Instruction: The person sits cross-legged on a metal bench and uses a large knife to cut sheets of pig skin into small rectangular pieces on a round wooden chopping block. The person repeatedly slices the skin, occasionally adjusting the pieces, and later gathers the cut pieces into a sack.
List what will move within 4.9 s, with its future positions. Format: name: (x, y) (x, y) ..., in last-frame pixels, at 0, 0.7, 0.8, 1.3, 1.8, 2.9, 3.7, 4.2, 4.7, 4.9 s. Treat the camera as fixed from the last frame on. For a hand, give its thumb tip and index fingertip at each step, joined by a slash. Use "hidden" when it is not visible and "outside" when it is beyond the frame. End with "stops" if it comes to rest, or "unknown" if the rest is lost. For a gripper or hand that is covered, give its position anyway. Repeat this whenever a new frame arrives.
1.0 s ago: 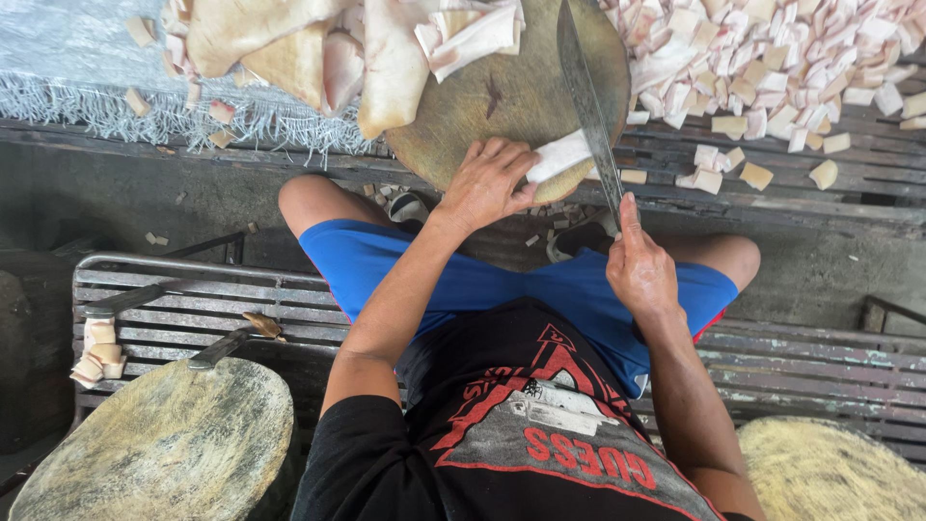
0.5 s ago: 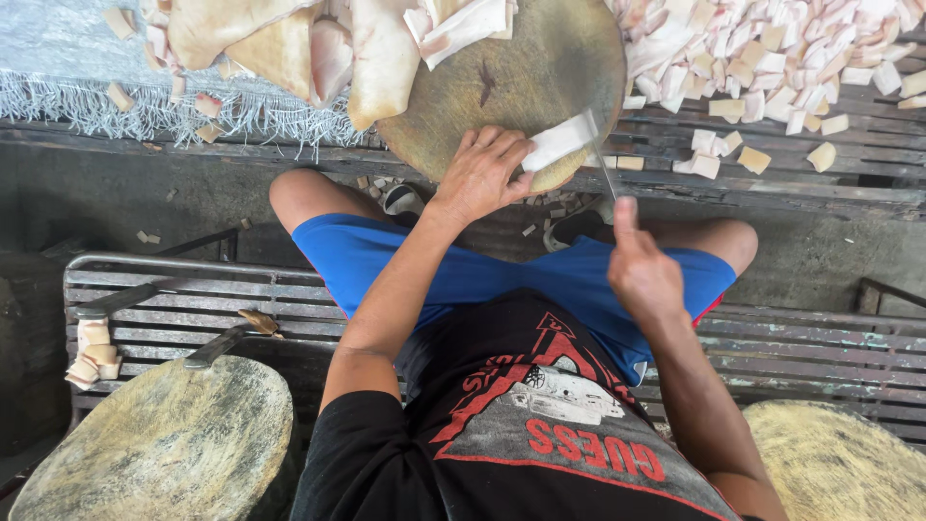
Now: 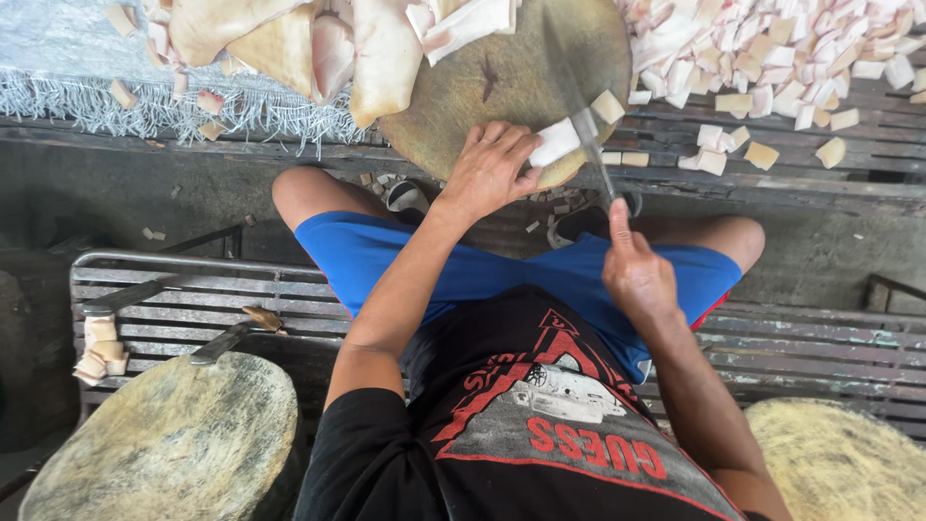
large knife: (584, 127) (662, 111) (682, 117) (577, 154) (701, 117) (718, 122) (646, 120) (630, 134) (682, 129) (684, 130)
white pig skin strip: (470, 26) (470, 26) (470, 26) (484, 25) (537, 99) (562, 136) (555, 140) (556, 138) hidden hidden
white pig skin strip: hidden hidden hidden hidden hidden hidden hidden (475, 13) (504, 27) (516, 32)
left hand: (534, 171)/(536, 140) (545, 166)/(539, 132) (544, 171)/(532, 135) (461, 72)/(447, 20) (531, 97)/(533, 85) (537, 170)/(538, 130) (552, 167)/(548, 129) (478, 80)/(472, 19) unknown
right hand: (620, 248)/(624, 201) (651, 247)/(681, 208) (645, 249)/(674, 213) (627, 271)/(640, 224) (693, 227)/(722, 184) (675, 244)/(712, 211) (650, 248)/(674, 209) (641, 252)/(667, 205) (678, 239)/(704, 198) (682, 238)/(711, 195)

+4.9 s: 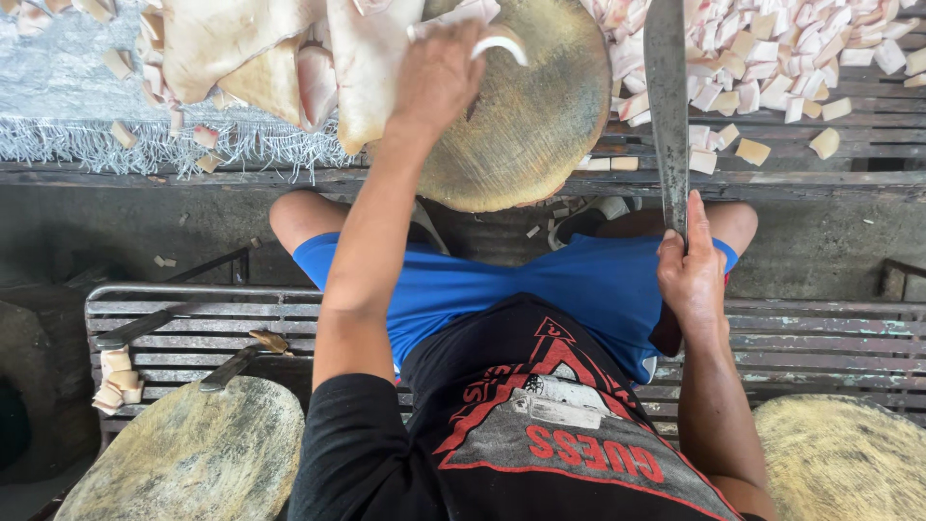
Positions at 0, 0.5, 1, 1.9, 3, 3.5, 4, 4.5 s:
large knife: (670, 127) (652, 114) (620, 120) (595, 135) (707, 123) (705, 132) (748, 132) (688, 132)
white pig skin strip: (495, 41) (550, 137) (552, 145) (543, 155) hidden hidden hidden hidden
narrow pig skin strip: hidden (445, 48) (445, 48) (445, 48) (472, 27) (561, 81) (556, 146) (557, 147)
long pig skin strip: hidden (449, 22) (449, 22) (449, 22) (416, 8) (489, 58) stops
left hand: (479, 64)/(473, 42) (531, 138)/(530, 113) (534, 149)/(536, 134) (537, 148)/(531, 141) (434, 48)/(435, 27) (532, 103)/(540, 72) (532, 177)/(533, 137) (535, 173)/(535, 148)
right hand: (674, 236)/(701, 192) (658, 232)/(690, 185) (641, 236)/(657, 189) (623, 249)/(630, 205) (694, 231)/(722, 190) (681, 231)/(719, 184) (685, 253)/(731, 219) (655, 256)/(686, 223)

